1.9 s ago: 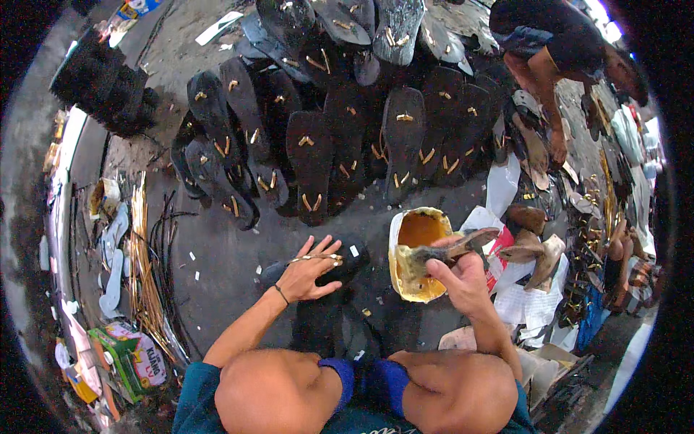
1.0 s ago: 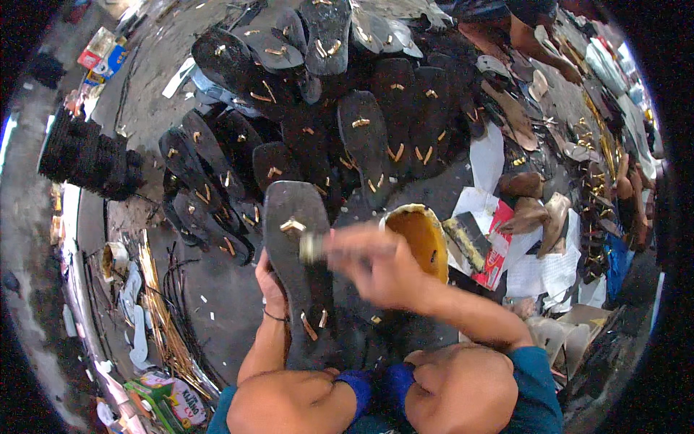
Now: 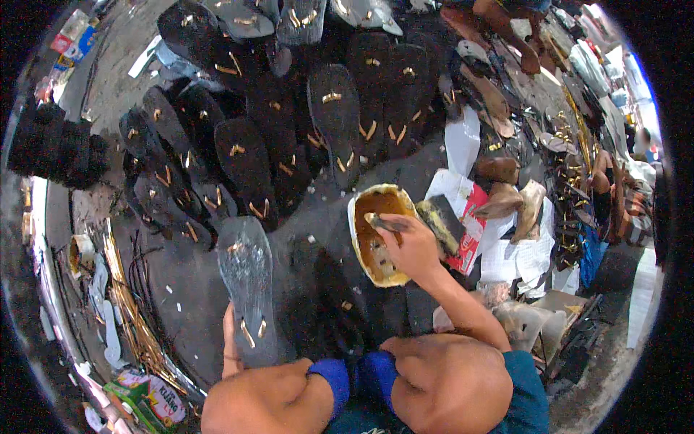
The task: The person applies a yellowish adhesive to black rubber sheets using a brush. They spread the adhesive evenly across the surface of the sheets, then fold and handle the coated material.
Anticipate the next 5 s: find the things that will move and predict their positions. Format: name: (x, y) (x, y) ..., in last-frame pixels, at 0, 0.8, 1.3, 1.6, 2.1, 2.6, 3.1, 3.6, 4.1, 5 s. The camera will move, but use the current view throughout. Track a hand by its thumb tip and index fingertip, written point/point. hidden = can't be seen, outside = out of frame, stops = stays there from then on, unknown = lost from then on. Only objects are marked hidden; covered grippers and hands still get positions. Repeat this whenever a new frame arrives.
black flip-flop with gold straps: (248, 288) (271, 208) (247, 189) (229, 197) (290, 143) stops
black flip-flop with gold straps: hidden hidden hidden hidden hidden (198, 404) (215, 342) (257, 288) (262, 255) (247, 260)
wooden-handled glue brush: (387, 224) (287, 224) (309, 337) (299, 370) (413, 235) (415, 205) (447, 195) (440, 256) (279, 304) (335, 144)
left hand: (204, 288)/(220, 270) (242, 220)/(270, 208) (235, 207)/(260, 198) (217, 203)/(237, 189) (284, 166)/(281, 156) (215, 396)/(192, 413) (241, 354)/(214, 352) (290, 306)/(276, 281) (235, 240)/(248, 224) (209, 257)/(241, 224)
right hand: (384, 230)/(387, 218) (294, 243)/(277, 227) (303, 321)/(267, 308) (299, 358)/(276, 353) (392, 247)/(394, 232) (399, 213)/(399, 200) (422, 204)/(439, 195) (433, 272)/(431, 262) (277, 279)/(253, 274) (305, 184)/(299, 166)

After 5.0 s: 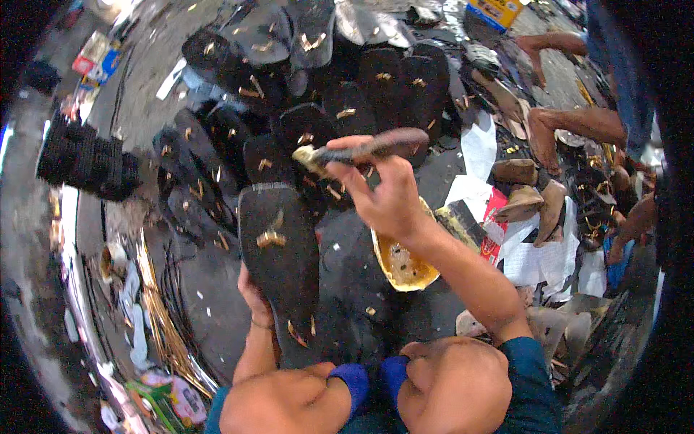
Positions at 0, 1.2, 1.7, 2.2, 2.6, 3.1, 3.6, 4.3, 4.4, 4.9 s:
black flip-flop with gold straps: (279, 260) (247, 240) (246, 199) (248, 201) (285, 201) (231, 211) (247, 215) (231, 224) stops
wooden-handled glue brush: (358, 151) (461, 264) (312, 273) (319, 289) (303, 263) (324, 354) (321, 183) (421, 227) (463, 211) (512, 244)
left hand: (242, 256)/(274, 227) (222, 252)/(259, 237) (229, 206)/(282, 193) (229, 205)/(282, 198) (260, 203)/(305, 203) (211, 201)/(249, 181) (231, 206)/(269, 189) (241, 237)/(243, 228) (246, 244)/(240, 236) (255, 250)/(257, 235)
right hand: (332, 187)/(326, 172) (449, 283)/(446, 269) (324, 288)/(290, 257) (320, 291)/(284, 269) (310, 262)/(276, 241) (323, 340)/(291, 329) (307, 204)/(294, 190) (412, 229)/(412, 219) (450, 215)/(447, 214) (508, 242)/(502, 245)

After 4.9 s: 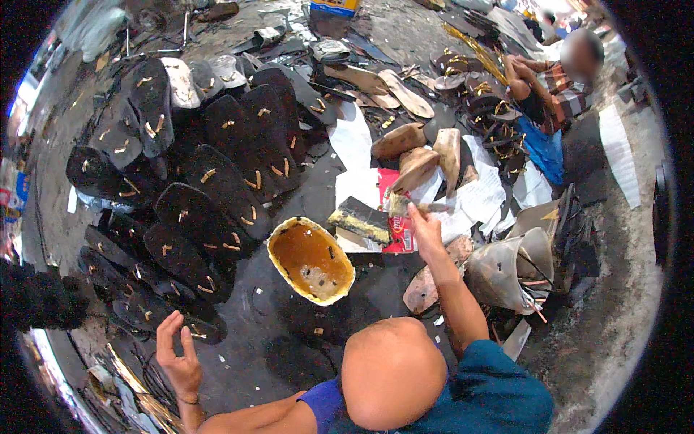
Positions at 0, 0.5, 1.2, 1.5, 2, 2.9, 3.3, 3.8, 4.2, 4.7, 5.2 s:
black flip-flop with gold straps: hidden hidden hidden hidden hidden hidden hidden hidden hidden (274, 433) (263, 396)
wooden-handled glue brush: (415, 206) (393, 198) stops
black glue-crusted spreader: (361, 221) (353, 243) (415, 232) (448, 234) (390, 210) (407, 209) (425, 267) (416, 256) (390, 293) stops
red and white cardboard piece: (376, 206) (376, 206) (361, 214) (360, 216) (359, 205) stops
left hand: (182, 331)/(177, 317) (323, 185)/(313, 173) (330, 199)/(319, 194) (328, 194)/(315, 187) (376, 233)/(370, 212) (279, 279)/(264, 276) (307, 280)/(290, 264) (246, 326)/(246, 316) (354, 411)/(338, 414) outside (271, 423)/(267, 418)
right hand: (409, 207)/(407, 211) (344, 217)/(348, 203) (407, 241)/(419, 230) (454, 249)/(473, 242) (404, 207)/(416, 195) (439, 203)/(438, 202) (470, 255)/(474, 242) (452, 228)/(456, 223) (433, 280)/(436, 259) (424, 215)/(423, 226) (404, 191)/(396, 203)

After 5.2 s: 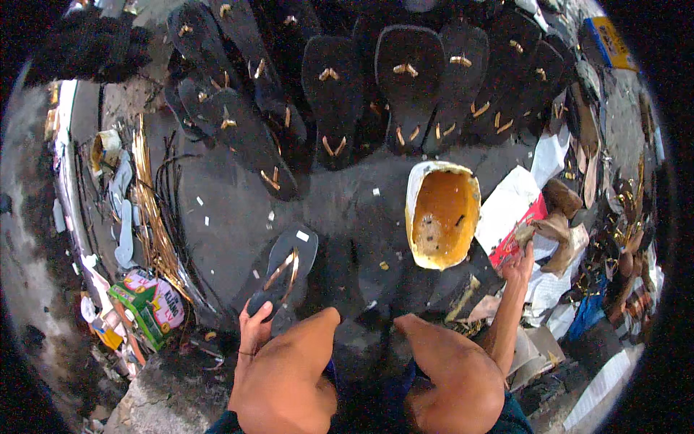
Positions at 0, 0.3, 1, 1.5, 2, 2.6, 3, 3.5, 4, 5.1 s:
black flip-flop with gold straps: (282, 273) (302, 252) (315, 235) (360, 207) (366, 238) (279, 230) (299, 194) (301, 148) (374, 170) (386, 179)
wooden-handled glue brush: (531, 233) (532, 253) (472, 277) (372, 245) (418, 138) (448, 212) (503, 261) (374, 267) (356, 282) (364, 355)
left hand: (270, 306)/(266, 295) (270, 288)/(268, 276) (335, 252)/(322, 216) (329, 172)/(357, 152) (336, 182)/(360, 164) (245, 219)/(271, 200) (245, 190)/(299, 166) (235, 131)/(302, 111) (316, 134)/(381, 151) (320, 134)/(400, 156)
right hand: (534, 238)/(519, 235) (540, 259)/(536, 248) (466, 278)/(477, 267) (372, 255)/(357, 243) (407, 181)/(410, 160) (443, 219)/(450, 208) (467, 284)/(471, 261) (373, 278)/(359, 265) (372, 281)/(348, 266) (371, 346)/(343, 343)

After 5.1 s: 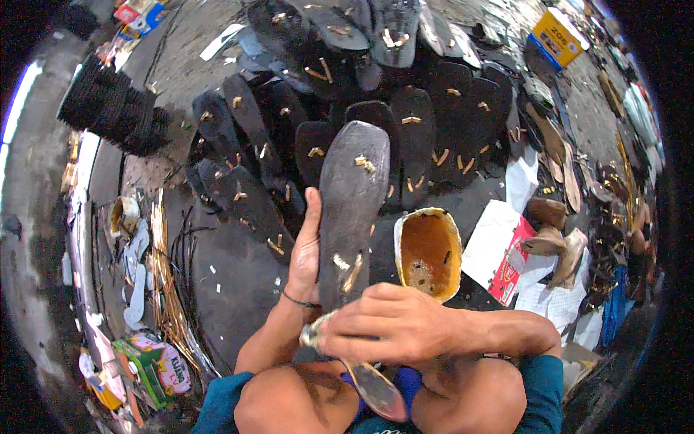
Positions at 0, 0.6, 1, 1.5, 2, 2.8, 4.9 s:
black flip-flop with gold straps: (350, 212) (195, 222) (199, 219) hidden hidden hidden hidden
wooden-handled glue brush: (356, 369) (464, 244) (546, 271) (513, 254) (513, 254) (513, 254) hidden
black glue-crusted spreader: (469, 336) (469, 336) (469, 336) (474, 339) (503, 364) (642, 279) outside
left hand: (304, 189)/(362, 199) (201, 239)/(199, 232) (189, 245)/(188, 242) (321, 246)/(326, 231) (383, 283)/(380, 259) unknown
right hand: (359, 352)/(330, 344) (442, 257)/(445, 243) (543, 264)/(537, 267) (478, 337)/(496, 331) (491, 372)/(496, 370) (619, 295)/(617, 262) outside

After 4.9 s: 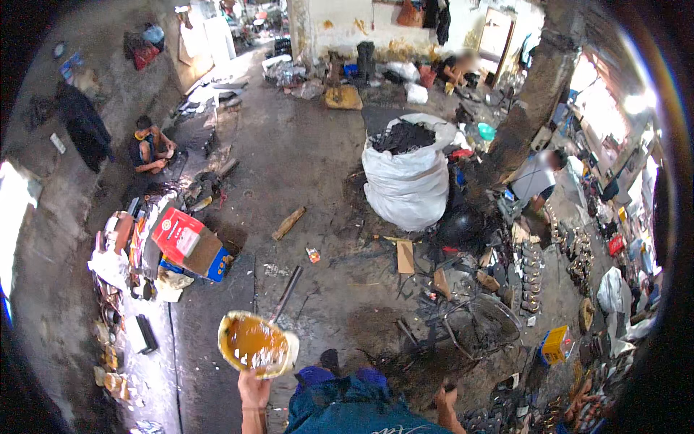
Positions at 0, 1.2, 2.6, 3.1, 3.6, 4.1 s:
plastic tub of yellow glue: (257, 345) (282, 83) (288, 105) stops
black glue-crusted spreader: (448, 385) (346, 177) (293, 114) stops
left hand: (242, 376)/(243, 362) (267, 97)/(269, 100) (274, 109)/(275, 115) (300, 118)/(299, 120) (329, 128)/(331, 131) (397, 137)/(394, 138)
right hand: (429, 383)/(433, 385) (348, 187)/(351, 194) (307, 152)/(309, 157) (351, 159)/(354, 165) (406, 173)/(414, 180) (387, 135)/(393, 137)

